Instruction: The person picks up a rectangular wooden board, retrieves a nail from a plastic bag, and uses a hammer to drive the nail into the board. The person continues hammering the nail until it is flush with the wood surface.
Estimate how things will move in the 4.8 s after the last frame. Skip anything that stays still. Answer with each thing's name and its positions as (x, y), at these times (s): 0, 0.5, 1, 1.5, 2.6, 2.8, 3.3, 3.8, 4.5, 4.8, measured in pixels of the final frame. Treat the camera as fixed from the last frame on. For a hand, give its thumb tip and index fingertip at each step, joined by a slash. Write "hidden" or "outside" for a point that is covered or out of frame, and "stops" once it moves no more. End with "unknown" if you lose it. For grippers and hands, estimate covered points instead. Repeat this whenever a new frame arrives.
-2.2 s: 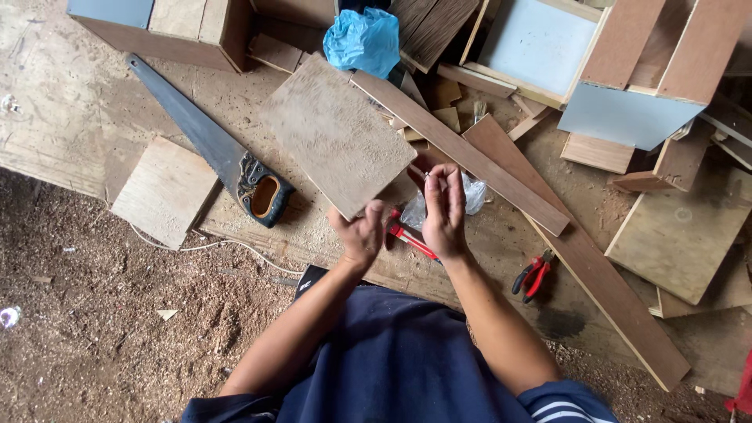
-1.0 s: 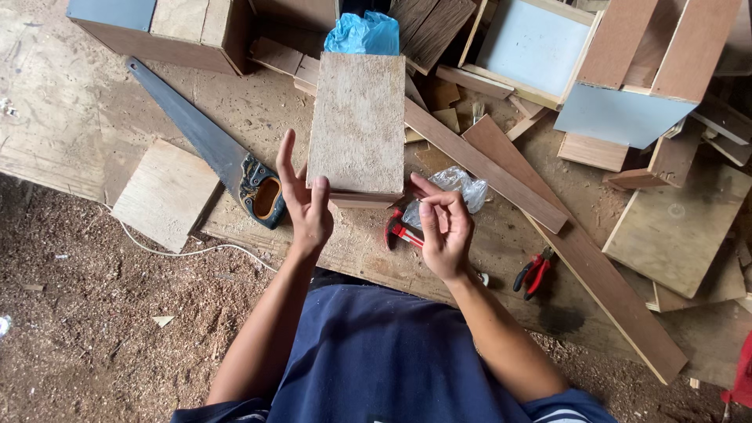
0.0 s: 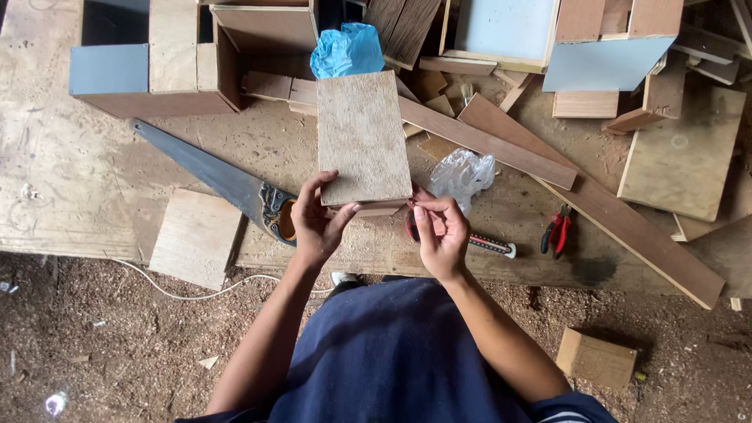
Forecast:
rectangular plywood board: (363, 139) (361, 141) (360, 140) (359, 140) (361, 140) (359, 140) (387, 160) (369, 170) (364, 155) (363, 153)
left hand: (356, 204)/(334, 174) (355, 206)/(332, 179) (356, 205)/(332, 178) (354, 205)/(331, 176) (358, 207)/(334, 179) (353, 205)/(326, 173) (340, 187)/(336, 173) (323, 172)/(325, 166) (364, 225)/(307, 156) (382, 226)/(310, 150)
right hand: (418, 211)/(419, 211) (413, 214)/(415, 208) (409, 211)/(414, 210) (406, 213)/(410, 209) (407, 213)/(414, 211) (408, 212)/(414, 210) (427, 198)/(427, 197) (457, 185)/(456, 187) (425, 197)/(426, 197) (422, 199)/(426, 194)

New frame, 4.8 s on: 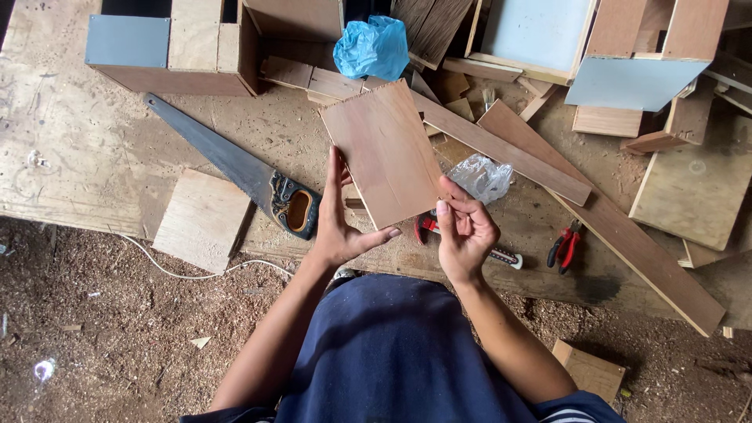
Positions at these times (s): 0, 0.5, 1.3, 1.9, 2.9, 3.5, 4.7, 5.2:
rectangular plywood board: (384, 154) (384, 142) (383, 144) (385, 138) (401, 146) (407, 152) (408, 153) (396, 154)
small metal nail: hidden (416, 206) (431, 202) (430, 201) hidden hidden hidden hidden
left hand: (397, 230)/(331, 147) (362, 208)/(333, 138) (339, 196)/(340, 175) (342, 132)/(315, 85) (333, 160)/(328, 174) (342, 141)/(345, 123) (375, 206)/(340, 179) (372, 226)/(346, 169)
right hand: (441, 205)/(444, 202) (418, 211)/(420, 210) (434, 204)/(433, 202) (436, 205)/(436, 205) (478, 171)/(478, 172) (486, 152)/(480, 157) (481, 180)/(475, 175) (459, 187)/(455, 193)

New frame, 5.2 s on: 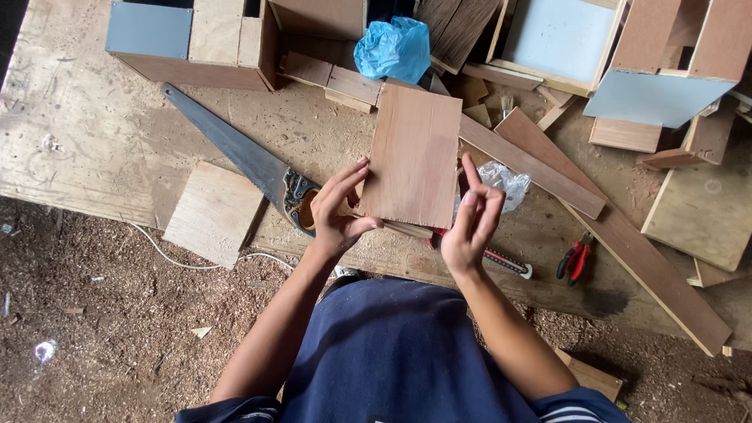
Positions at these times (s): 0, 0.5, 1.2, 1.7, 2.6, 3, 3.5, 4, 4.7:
rectangular plywood board: (412, 155) (413, 163) (429, 164) (436, 164) (424, 161) (425, 163) (438, 160) (463, 159) (450, 158)
small open wooden box frame: (402, 229) (402, 229) (402, 229) (402, 229) (402, 229) (402, 229) (402, 229) (402, 229) (403, 183)
left hand: (385, 226)/(362, 168) (379, 227)/(364, 169) (396, 226)/(380, 170) (403, 233)/(391, 177) (404, 230)/(380, 188) (402, 227)/(378, 187) (409, 228)/(393, 193) (433, 230)/(423, 193) (426, 232)/(396, 121)
right hand: (474, 192)/(469, 197) (462, 217)/(462, 216) (471, 213)/(470, 210) (475, 213)/(473, 210) (475, 200)/(471, 197) (495, 208)/(490, 210) (487, 217)/(485, 215) (516, 210)/(511, 200) (505, 209)/(502, 205)

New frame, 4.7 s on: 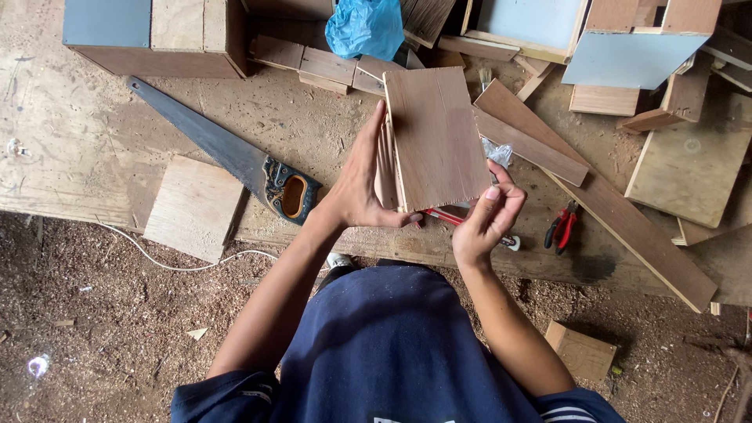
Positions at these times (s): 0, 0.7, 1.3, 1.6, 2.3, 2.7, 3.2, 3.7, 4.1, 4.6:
rectangular plywood board: (436, 139) (431, 141) (412, 142) (412, 142) (408, 133) (403, 130) (400, 129) (399, 131) (396, 133) (406, 128)
small open wooden box frame: (388, 167) (380, 173) (358, 182) (357, 183) (359, 175) (353, 172) (351, 174) (417, 197) stops
small metal nail: hidden hidden hidden hidden hidden hidden hidden (442, 184) (441, 198) (516, 238)
left hand: (415, 217)/(377, 102) (409, 220)/(377, 111) (387, 216)/(356, 116) (385, 216)/(356, 114) (378, 208)/(358, 101) (373, 206)/(351, 97) (368, 205)/(368, 125) (367, 212)/(370, 128) (380, 190)/(369, 159) (515, 244)/(517, 234)
right hand: (494, 188)/(491, 185) (488, 190)/(487, 188) (465, 196)/(466, 193) (462, 196)/(464, 193) (456, 190)/(459, 184) (450, 191)/(450, 187) (445, 187)/(448, 184) (444, 189)/(447, 188) (444, 203)/(446, 199) (517, 236)/(513, 232)

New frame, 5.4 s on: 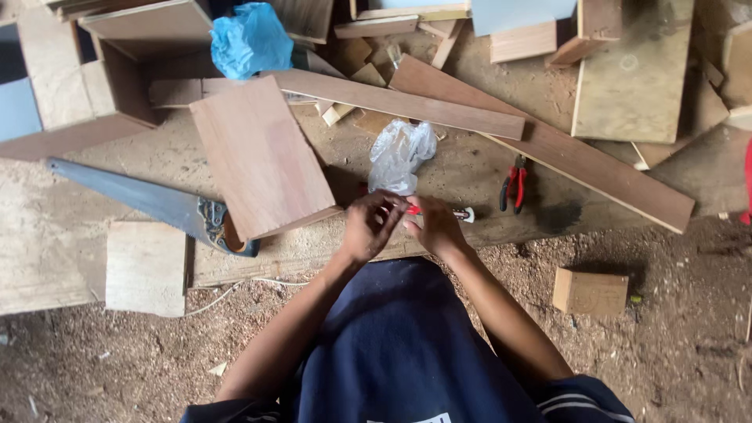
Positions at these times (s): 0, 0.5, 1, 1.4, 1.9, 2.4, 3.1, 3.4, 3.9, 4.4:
rectangular plywood board: (261, 157) (261, 157) (261, 157) (261, 157) (283, 141) stops
red claw hammer: (414, 209) (423, 212) (427, 174) (397, 175) (399, 177) (393, 177) (398, 166) (397, 166) (405, 161) (407, 183)
left hand: (405, 208)/(403, 205) (409, 232)/(405, 226) (342, 259)/(343, 245) (276, 216)/(271, 214) (281, 213)/(278, 208) (283, 213)/(279, 206) (284, 214)/(280, 207) (285, 216)/(282, 209) (288, 217)/(284, 211) (288, 221)/(281, 214)
right hand: (407, 223)/(411, 201) (421, 215)/(426, 204) (427, 201)/(428, 207) (377, 200)/(386, 201) (378, 205)/(390, 208) (374, 205)/(383, 204) (374, 200)/(381, 194) (373, 199)/(380, 193) (394, 195)/(382, 172) (398, 207)/(373, 183)

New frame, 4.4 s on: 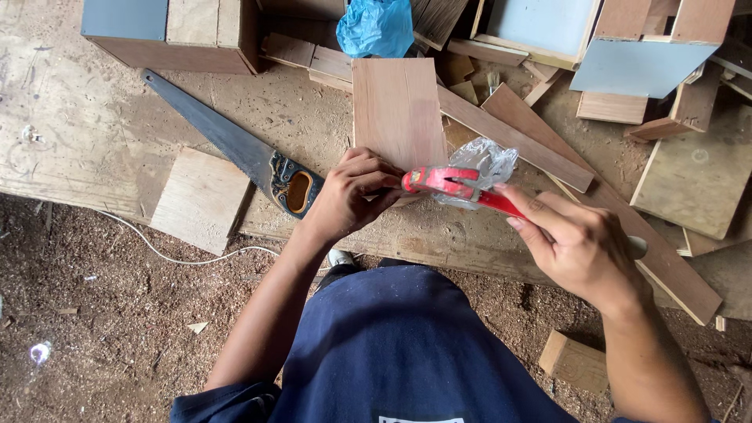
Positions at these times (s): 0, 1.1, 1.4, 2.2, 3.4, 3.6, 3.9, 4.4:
red claw hammer: (488, 197) (494, 201) (487, 211) (492, 202) (491, 199) (495, 198) (478, 206) (503, 198)
left hand: (400, 195)/(399, 187) (403, 201)/(406, 188) (403, 202)/(403, 191) (401, 199)/(401, 193) (400, 216)/(398, 177) (394, 208)/(387, 161) (395, 200)/(388, 166) (394, 198)/(388, 167)
right hand: (510, 213)/(499, 184) (515, 224)/(509, 188) (515, 230)/(501, 196) (512, 227)/(518, 209) (512, 228)/(516, 209) (514, 225)/(517, 207) (501, 228)/(504, 211) (519, 226)/(518, 206)

